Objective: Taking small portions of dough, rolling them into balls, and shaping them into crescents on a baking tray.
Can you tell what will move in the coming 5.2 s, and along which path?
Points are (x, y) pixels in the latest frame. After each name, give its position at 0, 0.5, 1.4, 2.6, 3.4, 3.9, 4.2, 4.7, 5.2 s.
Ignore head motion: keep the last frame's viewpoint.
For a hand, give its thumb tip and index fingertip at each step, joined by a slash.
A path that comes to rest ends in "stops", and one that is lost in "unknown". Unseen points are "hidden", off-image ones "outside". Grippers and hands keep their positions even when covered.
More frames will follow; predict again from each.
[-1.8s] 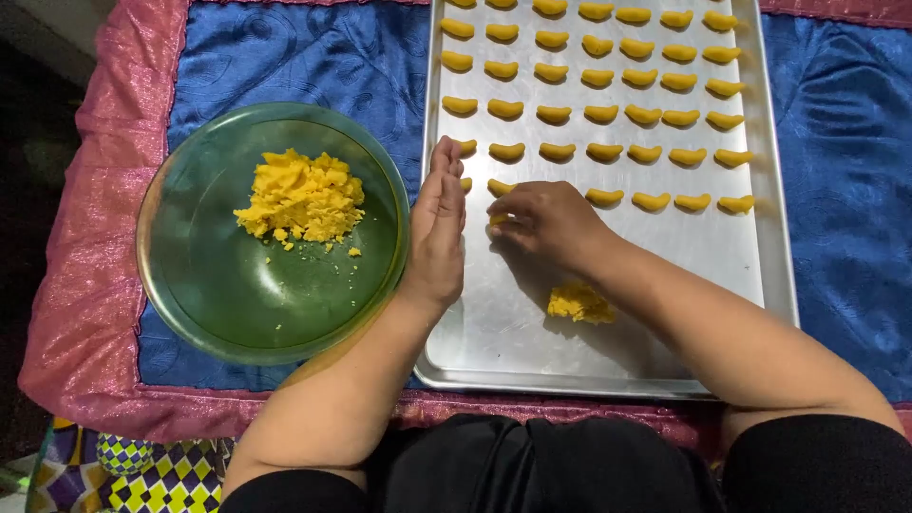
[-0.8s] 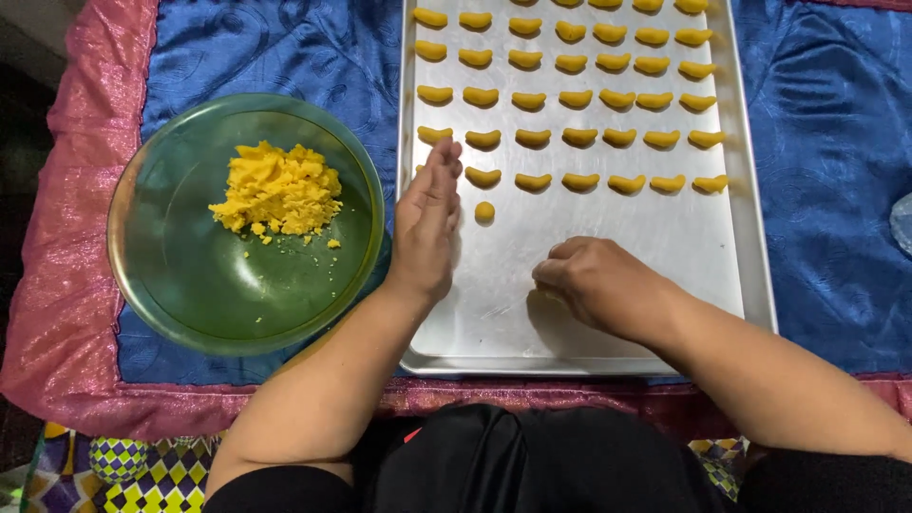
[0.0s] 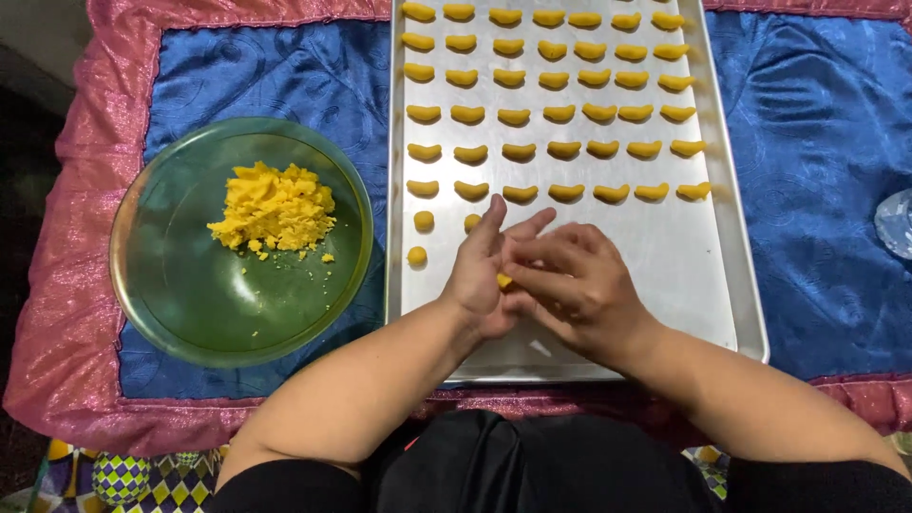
left hand: (483, 199)/(547, 213) (441, 201)/(522, 193) (451, 195)/(547, 202) (455, 206)/(563, 205) (440, 194)/(525, 177) (455, 224)/(550, 212) (449, 204)/(538, 205) (458, 203)/(567, 207) (450, 210)/(548, 207)
right hand: (503, 299)/(502, 273) (459, 304)/(473, 238) (447, 387)/(469, 234) (508, 248)/(556, 127) (452, 338)/(465, 204) (473, 312)/(521, 180) (473, 345)/(494, 211) (491, 250)/(537, 145) (463, 361)/(479, 207)

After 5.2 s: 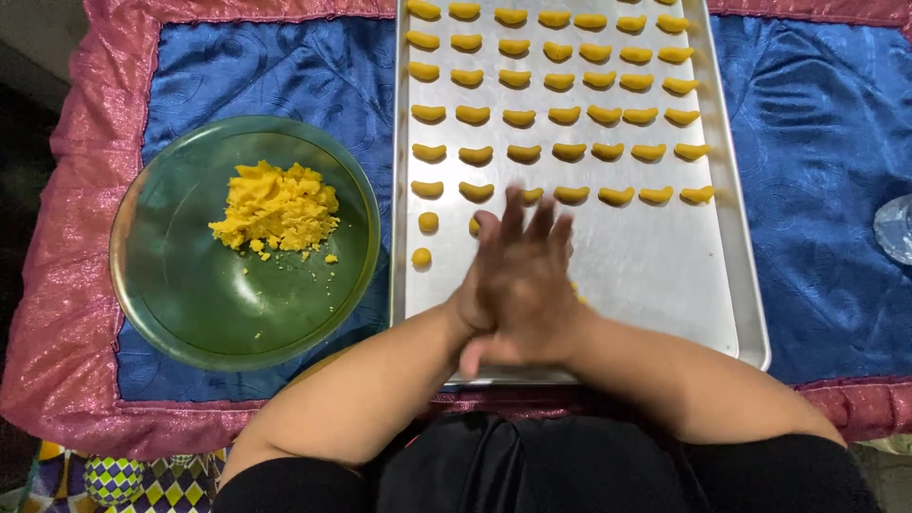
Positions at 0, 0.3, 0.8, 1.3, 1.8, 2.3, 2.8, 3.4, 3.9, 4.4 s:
left hand: (452, 211)/(551, 210) (469, 220)/(566, 231) (460, 210)/(548, 203) (450, 200)/(554, 182) (463, 201)/(556, 206) (435, 197)/(536, 188) (464, 209)/(560, 197) (446, 205)/(538, 192) (454, 210)/(555, 191) (457, 187)/(555, 177)
right hand: (463, 365)/(483, 210) (474, 311)/(523, 162) (455, 381)/(473, 240) (511, 274)/(545, 160) (486, 259)/(534, 155) (478, 321)/(495, 199) (514, 260)/(556, 147) (474, 330)/(511, 204) (507, 217)/(558, 148) (466, 300)/(514, 189)

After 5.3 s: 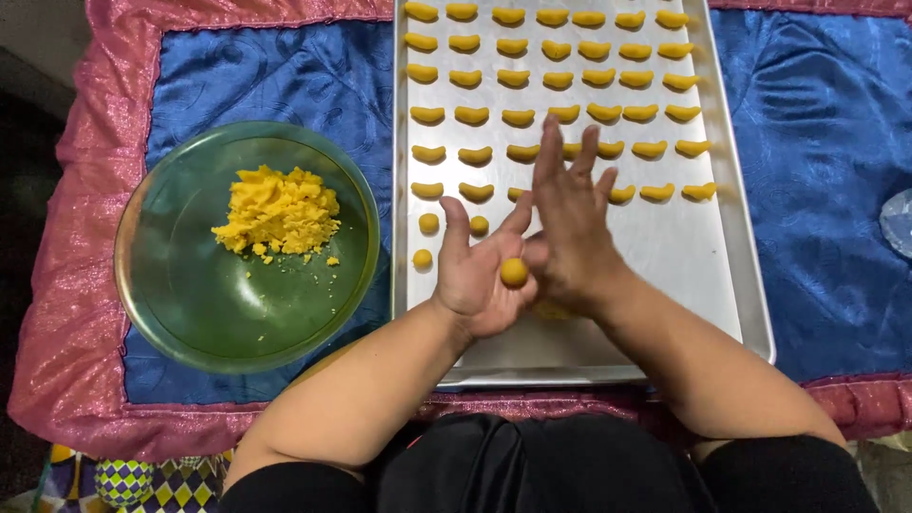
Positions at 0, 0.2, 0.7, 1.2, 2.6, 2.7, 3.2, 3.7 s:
small yellow dough ball: (513, 271) (515, 273) (521, 278) hidden (526, 230) stops
left hand: (434, 200)/(542, 184) (438, 207)/(531, 197) (446, 210)/(532, 180) (457, 213)/(549, 195) (430, 175)/(453, 152) (432, 176)/(458, 155) (462, 184)/(489, 171) (490, 197)/(525, 196)
right hand: (495, 283)/(547, 141) (468, 326)/(491, 192) (486, 284)/(531, 173) (504, 269)/(557, 140) (531, 244)/(523, 223) (531, 244)/(526, 221) (552, 309)/(546, 300) (556, 288)/(534, 270)

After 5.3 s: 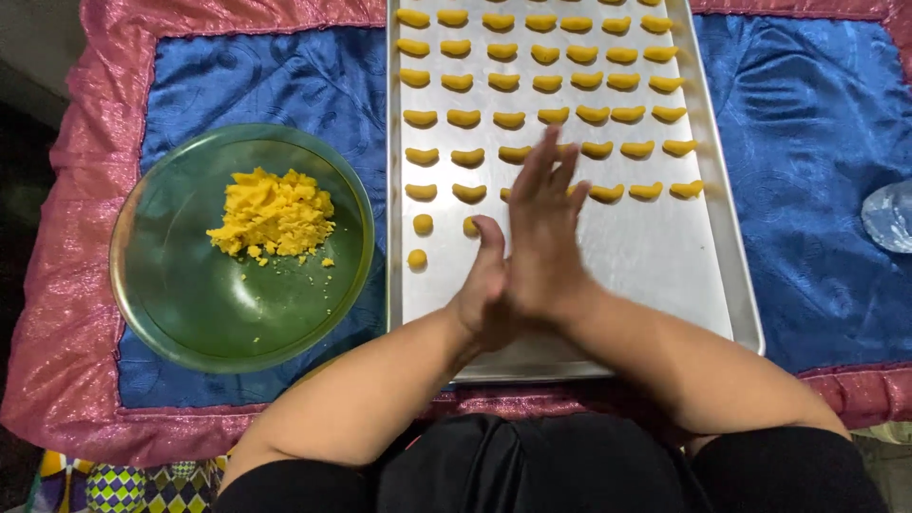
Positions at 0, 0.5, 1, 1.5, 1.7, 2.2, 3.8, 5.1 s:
left hand: (472, 244)/(548, 203) (463, 208)/(534, 202) (457, 212)/(556, 193) (476, 223)/(546, 180) (452, 214)/(556, 189) (469, 225)/(555, 239) (436, 226)/(538, 205) (463, 216)/(571, 229)
right hand: (487, 295)/(529, 154) (459, 391)/(483, 238) (470, 285)/(545, 166) (472, 365)/(500, 215) (488, 325)/(539, 176) (475, 289)/(540, 159) (469, 376)/(477, 249) (497, 252)/(533, 165)

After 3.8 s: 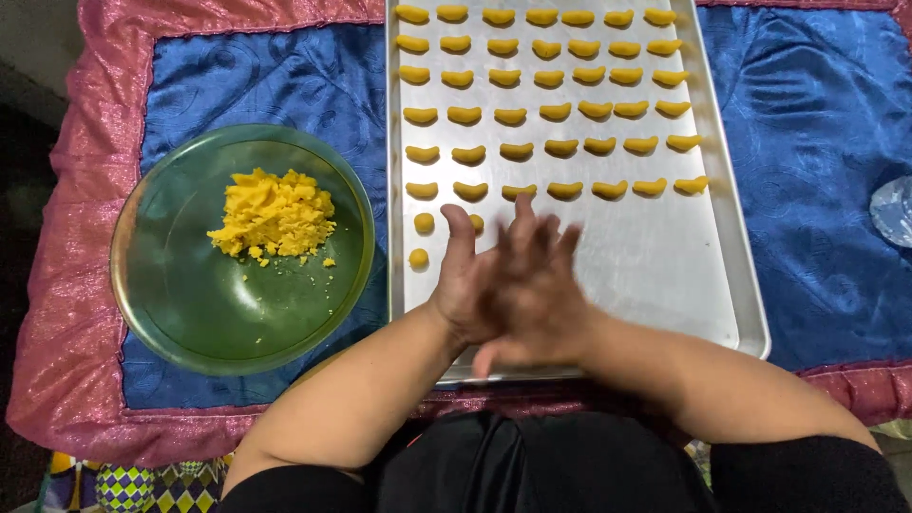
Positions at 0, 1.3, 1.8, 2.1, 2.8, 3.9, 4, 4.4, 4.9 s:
left hand: (433, 224)/(535, 203) (459, 214)/(568, 226) (465, 216)/(566, 229) (455, 214)/(557, 207) (442, 211)/(541, 212) (450, 204)/(552, 187) (468, 217)/(557, 216) (464, 215)/(562, 208) (451, 218)/(533, 210)
right hand: (467, 375)/(474, 247) (494, 250)/(530, 162) (483, 292)/(525, 176) (493, 269)/(549, 158) (493, 265)/(522, 157) (497, 260)/(540, 161) (487, 270)/(541, 153) (467, 315)/(536, 158) (451, 370)/(490, 209)

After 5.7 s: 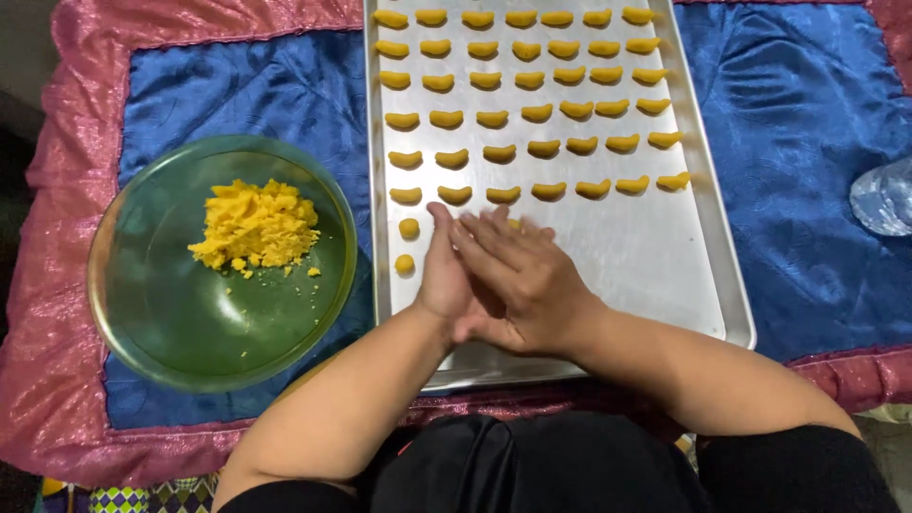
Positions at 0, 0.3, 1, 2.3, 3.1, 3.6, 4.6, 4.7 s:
small yellow dough ball: hidden (499, 285) (551, 228) stops
small piece of yellow dough: hidden hidden hidden (546, 291) (489, 286) (479, 271) hidden hidden
left hand: (423, 198)/(505, 199) (411, 199)/(489, 207) (412, 188)/(461, 179) (481, 205)/(510, 203) (471, 207)/(524, 214) (412, 199)/(514, 195) (424, 307)/(487, 184) (397, 214)/(500, 200)
right hand: (454, 344)/(450, 225) (513, 285)/(488, 267) (549, 255)/(549, 223) (549, 298)/(541, 283) (502, 275)/(482, 265) (536, 328)/(527, 293) (440, 352)/(462, 202) (434, 357)/(462, 217)

